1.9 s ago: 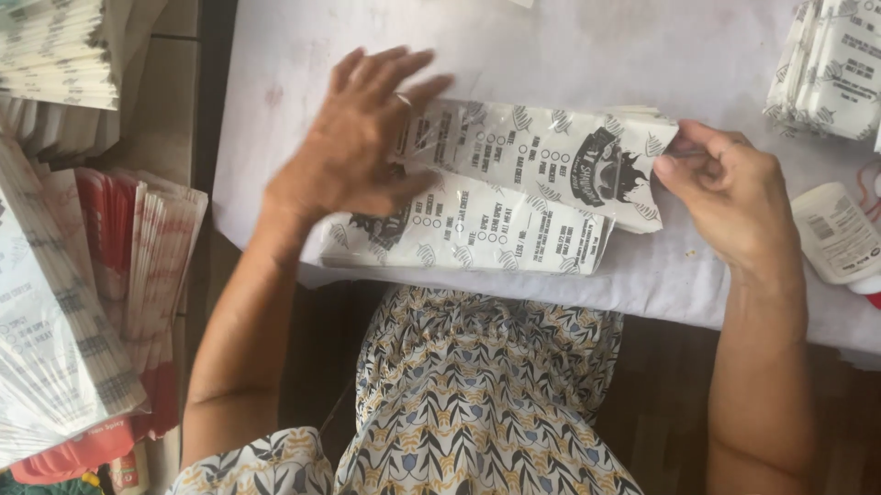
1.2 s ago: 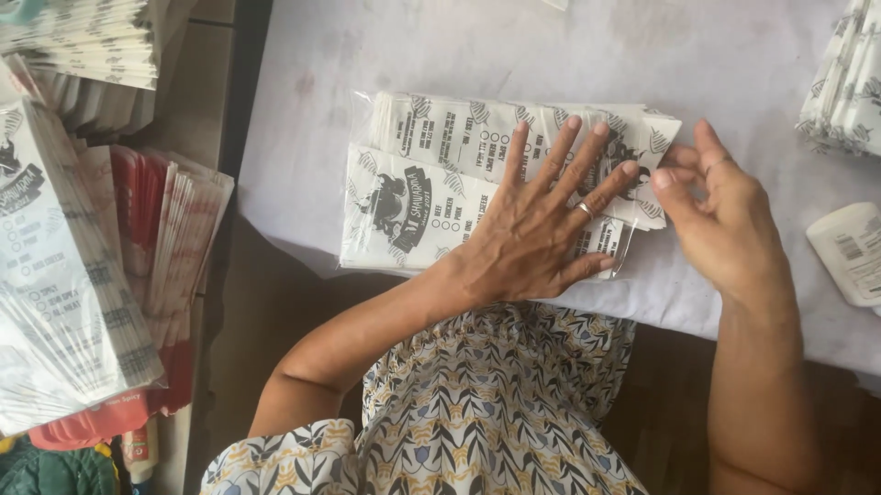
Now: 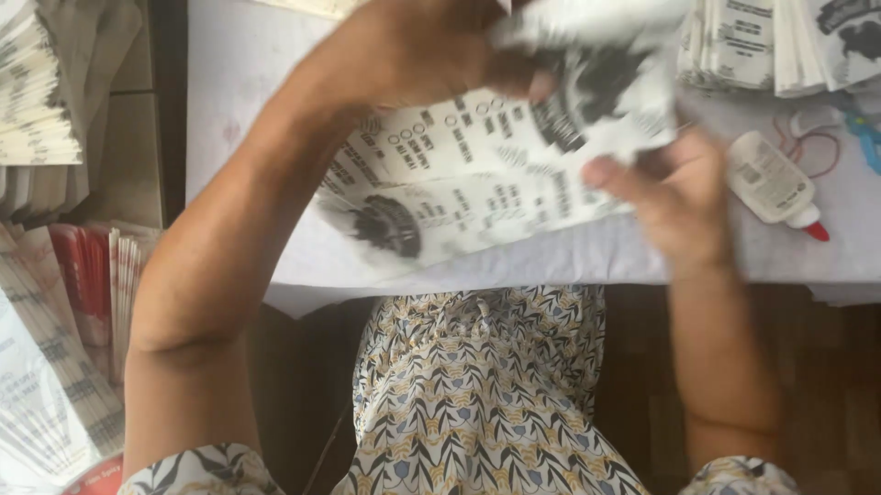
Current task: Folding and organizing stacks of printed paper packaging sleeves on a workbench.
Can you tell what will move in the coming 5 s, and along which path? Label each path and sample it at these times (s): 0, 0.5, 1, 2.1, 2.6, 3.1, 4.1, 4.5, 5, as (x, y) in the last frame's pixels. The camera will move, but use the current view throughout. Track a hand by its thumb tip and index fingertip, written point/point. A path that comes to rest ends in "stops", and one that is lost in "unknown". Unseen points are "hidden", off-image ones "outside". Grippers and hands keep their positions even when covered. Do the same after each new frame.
plastic-wrapped pack of printed paper sleeves: (498, 144) (629, 87) (582, 97) (716, 94) (708, 53) (642, 63) (589, 109) (607, 56) (615, 83)
left hand: (554, 86)/(542, 25) (538, 99)/outside (511, 102)/(504, 12) (684, 157)/(696, 12) (691, 29)/outside unknown

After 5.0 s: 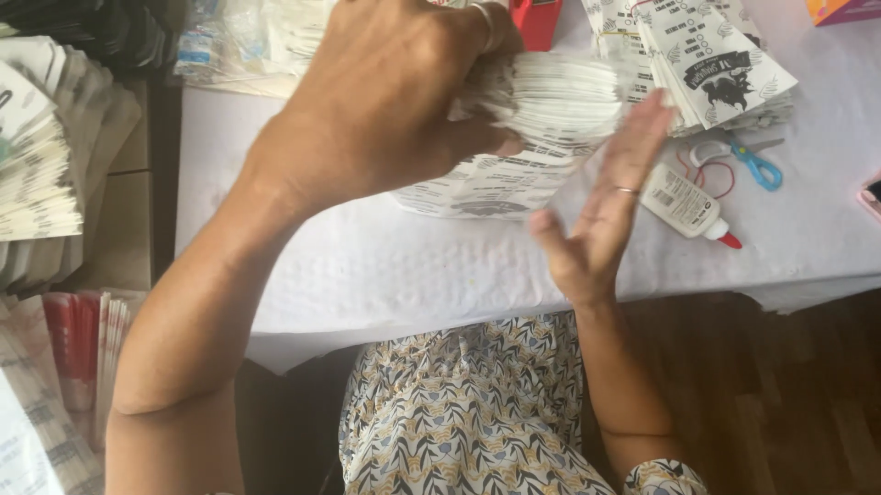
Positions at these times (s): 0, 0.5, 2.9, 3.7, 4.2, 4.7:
plastic-wrapped pack of printed paper sleeves: (509, 140) (497, 140) hidden (549, 142) (547, 134) (641, 103)
left hand: (511, 151)/(486, 67) (503, 159)/(457, 85) (436, 359)/(374, 223) (561, 144)/(539, 21) (527, 124)/(508, 67) (524, 120)/(529, 71)
right hand: (517, 230)/(617, 120) (609, 148)/(594, 78) unknown

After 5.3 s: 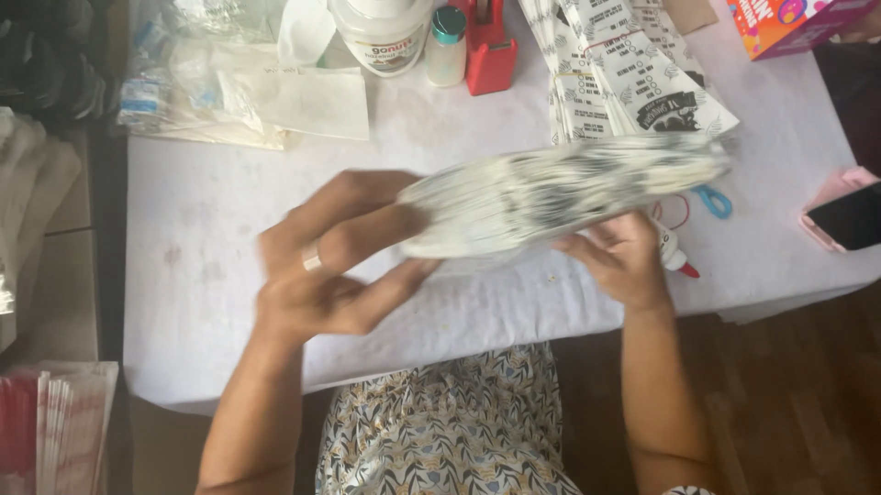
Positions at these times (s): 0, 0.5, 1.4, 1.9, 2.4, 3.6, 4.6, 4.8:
plastic-wrapped pack of printed paper sleeves: (557, 195) (356, 246) (337, 228) (338, 225) (337, 226) (307, 253) (250, 309) (269, 286)
red tape dispenser: (487, 45) (487, 45) (501, 85) (498, 88) (502, 88) (488, 80) stops
left hand: (427, 253)/(412, 218) (232, 320)/(143, 314) (235, 308)/(56, 317) (233, 286)/(143, 289) (232, 285)/(148, 288) (219, 270)/(161, 241) (9, 358)/(120, 267) (15, 353)/(126, 272)
right hand: (557, 247)/(571, 202) (491, 83)/(544, 36) (541, 106)/(534, 116) (544, 118)/(550, 131) (544, 154)/(546, 160) (575, 162)/(566, 169) (446, 117)/(421, 140) (451, 107)/(428, 121)

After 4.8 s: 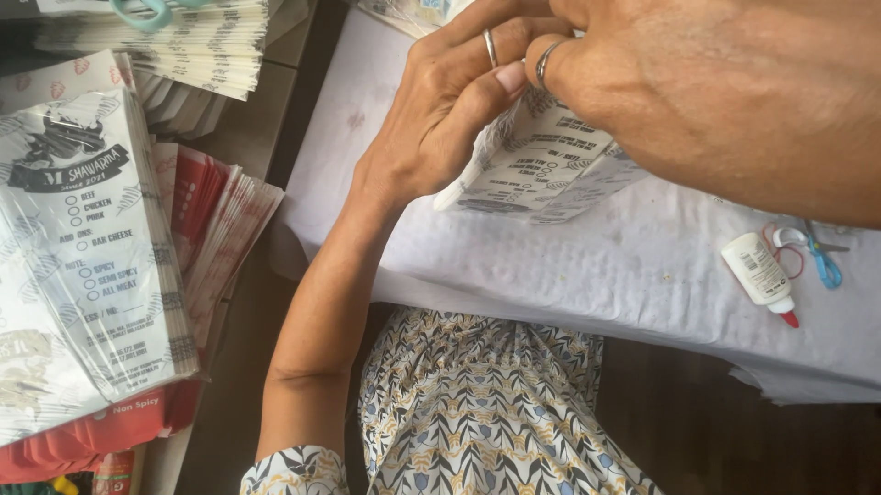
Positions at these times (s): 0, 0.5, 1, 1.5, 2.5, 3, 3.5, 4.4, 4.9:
plastic-wrapped pack of printed paper sleeves: (548, 144) (574, 144) (640, 135) (668, 139) (686, 123) (665, 116) (662, 106) (676, 99) (604, 124)
left hand: (517, 62)/(571, 49) (580, 102)/(572, 51) (580, 119)/(570, 87) (572, 153)/(539, 78) (597, 126)/(606, 32) (596, 114)/(577, 35) (602, 95)/(581, 19) (614, 87)/outside (549, 114)/(598, 3)
right hand: (758, 56)/(725, 63) (671, 34)/(676, 49) (620, 16)/(635, 23) (578, 51)/outside unknown

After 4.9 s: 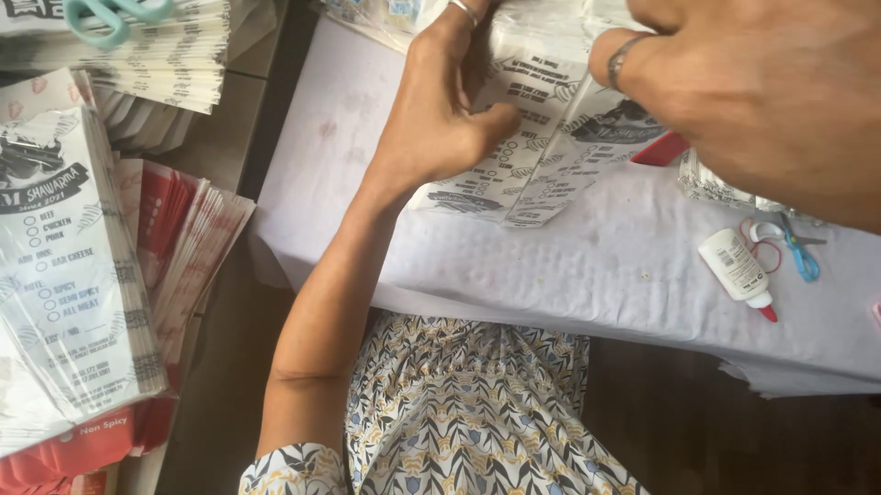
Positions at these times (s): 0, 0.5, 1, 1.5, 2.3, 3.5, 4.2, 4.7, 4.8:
plastic-wrapped pack of printed paper sleeves: (557, 117) (549, 133) (609, 124) (620, 140) (622, 109) (652, 97) (639, 97) stops
left hand: (501, 108)/outside (584, 97)/outside (575, 124)/(551, 60) (569, 166)/(552, 110) (606, 125)/(631, 1) (640, 47)/(635, 47) (625, 68)/(608, 41) stops
right hand: (713, 60)/(666, 64) (658, 38)/(663, 61) (625, 49)/(573, 46) (588, 70)/(558, 42) (654, 156)/(654, 7) (733, 75)/(740, 81) (684, 119)/(697, 121) (676, 115)/(688, 118) (683, 111)/(693, 113)

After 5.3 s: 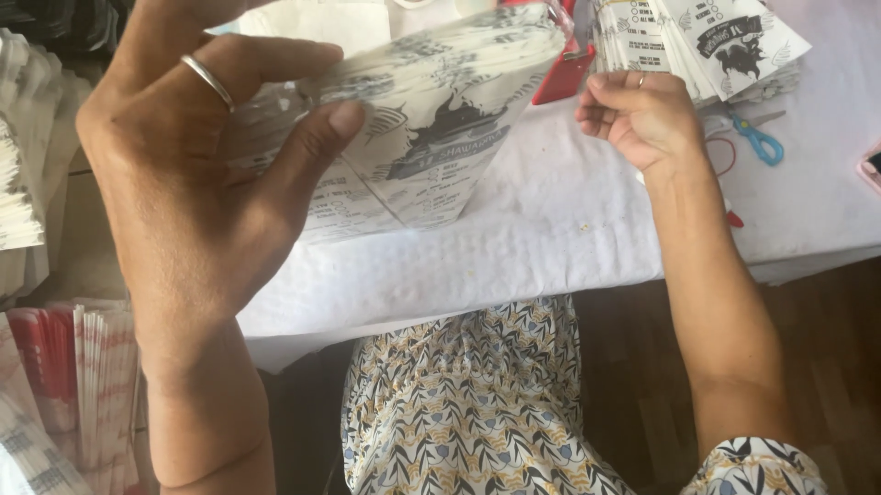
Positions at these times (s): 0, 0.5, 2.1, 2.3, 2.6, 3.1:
plastic-wrapped pack of printed paper sleeves: (406, 121) (403, 120) (434, 139) (428, 141) (346, 167) (381, 163)
left hand: (363, 88)/(327, 66) (363, 93)/(326, 59) (309, 144)/(298, 66) (304, 179)/(298, 96) (328, 118)/(313, 77) (328, 135)/(310, 134)
right hand: (589, 84)/(592, 90) (586, 89)/(590, 93) (699, 104)/(652, 75) (731, 97)/(694, 61) unknown

